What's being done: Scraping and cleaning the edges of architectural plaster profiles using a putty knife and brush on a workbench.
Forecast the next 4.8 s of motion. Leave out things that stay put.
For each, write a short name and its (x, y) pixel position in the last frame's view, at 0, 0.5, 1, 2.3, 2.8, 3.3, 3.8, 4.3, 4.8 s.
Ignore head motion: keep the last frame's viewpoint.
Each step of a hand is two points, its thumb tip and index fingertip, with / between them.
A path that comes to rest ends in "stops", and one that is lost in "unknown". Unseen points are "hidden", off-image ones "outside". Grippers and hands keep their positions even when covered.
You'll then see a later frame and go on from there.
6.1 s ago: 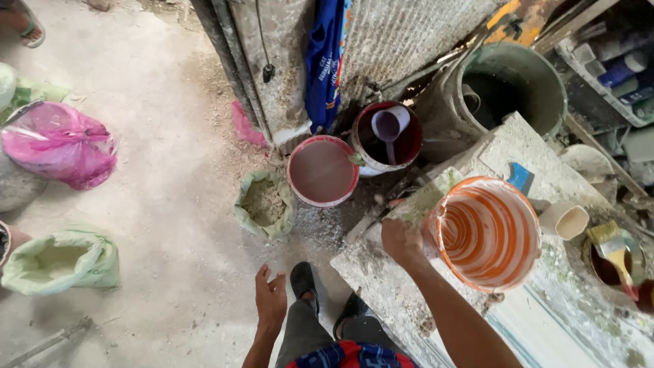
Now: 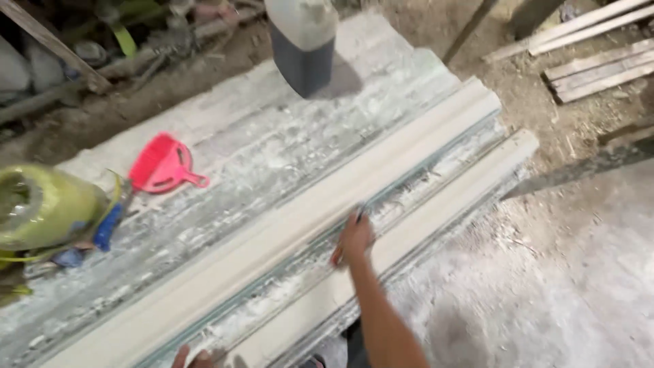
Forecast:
putty knife with red handle: (350, 233) (509, 158) (491, 158) (491, 138) (460, 171) (417, 201) (371, 255) (282, 359) outside
right hand: (354, 214)/(357, 220) (508, 144)/(510, 157) (492, 159)/(478, 158) (473, 133)/(481, 138) (455, 170)/(446, 171) (428, 204)/(412, 202) (386, 261)/(374, 264) (293, 358)/outside outside

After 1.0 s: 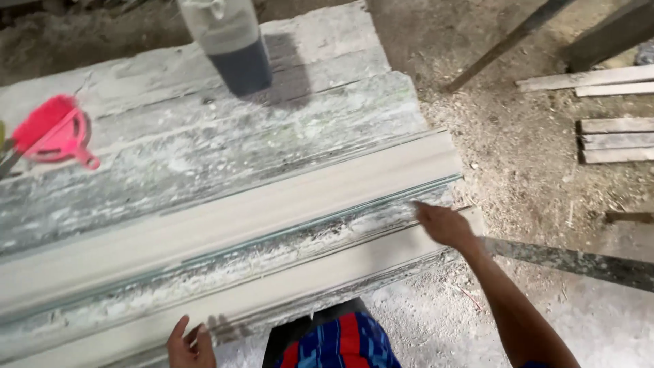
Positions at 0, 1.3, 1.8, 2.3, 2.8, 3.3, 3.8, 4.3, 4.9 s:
putty knife with red handle: (423, 210) (464, 173) (371, 214) (308, 230) (228, 272) (93, 341) outside outside (14, 344)
left hand: (203, 329)/(183, 322) outside outside outside outside outside outside outside outside
right hand: (420, 213)/(412, 202) (447, 158)/(454, 168) (363, 211)/(361, 205) (316, 238)/(304, 229) (237, 285)/(231, 280) (100, 345)/(93, 347) outside outside (17, 351)/(14, 341)

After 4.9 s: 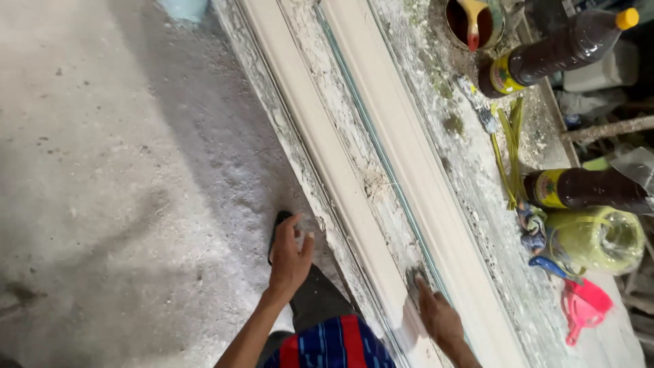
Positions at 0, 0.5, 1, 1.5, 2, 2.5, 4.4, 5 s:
putty knife with red handle: (421, 283) (357, 113) (378, 133) outside outside outside hidden outside
left hand: (310, 235)/(300, 215) (310, 149)/(301, 130) (277, 83)/(271, 69) outside outside outside outside outside
right hand: (418, 293)/(417, 271) (355, 110)/(350, 106) (373, 146)/(372, 132) outside outside outside unknown

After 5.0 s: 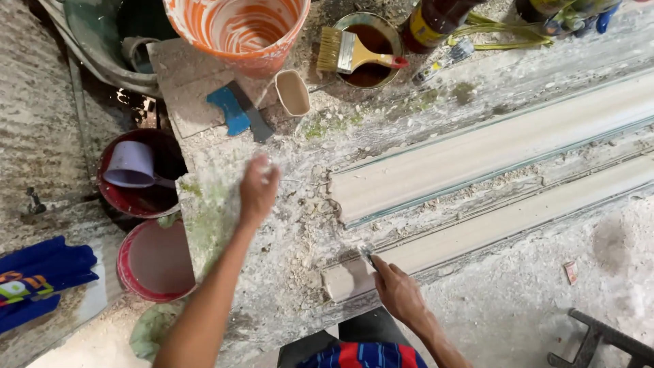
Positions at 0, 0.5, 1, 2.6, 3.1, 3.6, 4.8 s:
putty knife with red handle: (372, 262) (298, 287) (201, 361) hidden hidden hidden (365, 260)
left hand: (278, 164)/(266, 158) (254, 295)/(246, 285) outside unknown
right hand: (376, 276)/(376, 256) (303, 298)/(305, 285) (214, 367)/(213, 356) (366, 299)/(377, 289) unknown

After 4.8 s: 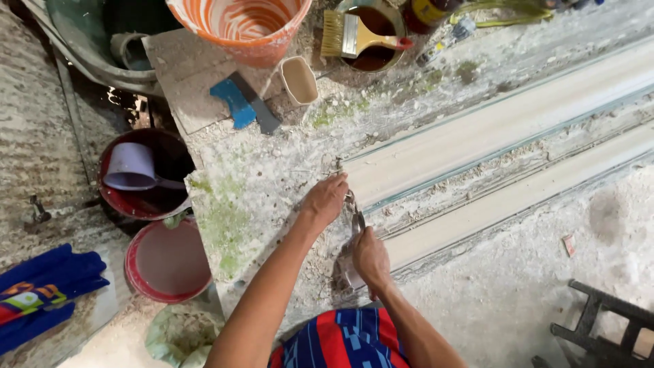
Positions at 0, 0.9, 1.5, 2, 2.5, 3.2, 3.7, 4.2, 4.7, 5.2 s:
putty knife with red handle: (361, 226) (351, 205) (350, 213) (351, 216) (347, 210) (349, 228) (352, 203) (362, 220) (348, 194) (335, 195)
left hand: (338, 189)/(342, 186) (331, 188)/(338, 184) (327, 191)/(333, 191) (345, 179)/(346, 183) (356, 175)/(355, 178) (347, 185)/(346, 176) (331, 197)/(332, 194) (337, 193)/(334, 195) (335, 205)/(344, 209) (333, 212)/(341, 217)
right hand: (358, 228)/(364, 232) (350, 213)/(355, 218) (353, 225)/(356, 230) (353, 222)/(357, 228) (347, 210)/(350, 217) (350, 230)/(356, 235) (348, 202)/(357, 206) (360, 219)/(363, 227) (346, 193)/(351, 202) (337, 200)/(344, 204)

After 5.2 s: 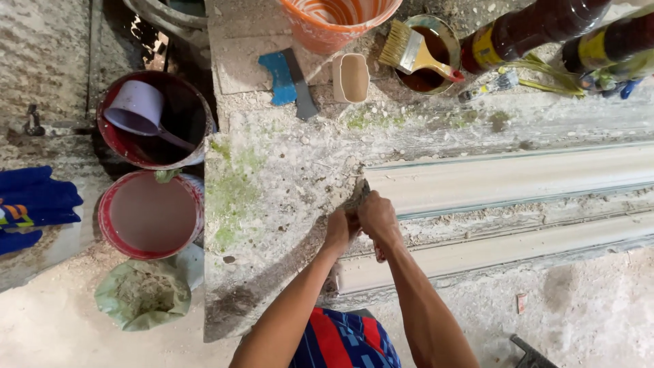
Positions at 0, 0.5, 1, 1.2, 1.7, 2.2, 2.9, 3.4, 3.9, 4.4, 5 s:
putty knife with red handle: (365, 195) (363, 187) (369, 240) (360, 250) (369, 207) (359, 198) (350, 235) (442, 134) (399, 132) (349, 224) (327, 262)
left hand: (354, 211)/(361, 219) (359, 218)/(360, 225) (374, 192)/(368, 194) (383, 183)/(380, 184) (385, 183)/(380, 181) (359, 160)/(364, 157) (347, 164)/(353, 151) (304, 170)/(294, 146) (302, 173)/(288, 143) (312, 183)/(305, 153) (299, 260)/(295, 231)
right hand: (366, 201)/(371, 206) (361, 189)/(363, 195) (375, 254)/(374, 239) (362, 273)/(363, 255) (366, 228)/(367, 207) (361, 222)/(360, 201) (352, 253)/(351, 232) (457, 144)/(444, 133) (409, 139)/(397, 134) (366, 232)/(363, 221) (350, 269)/(336, 261)

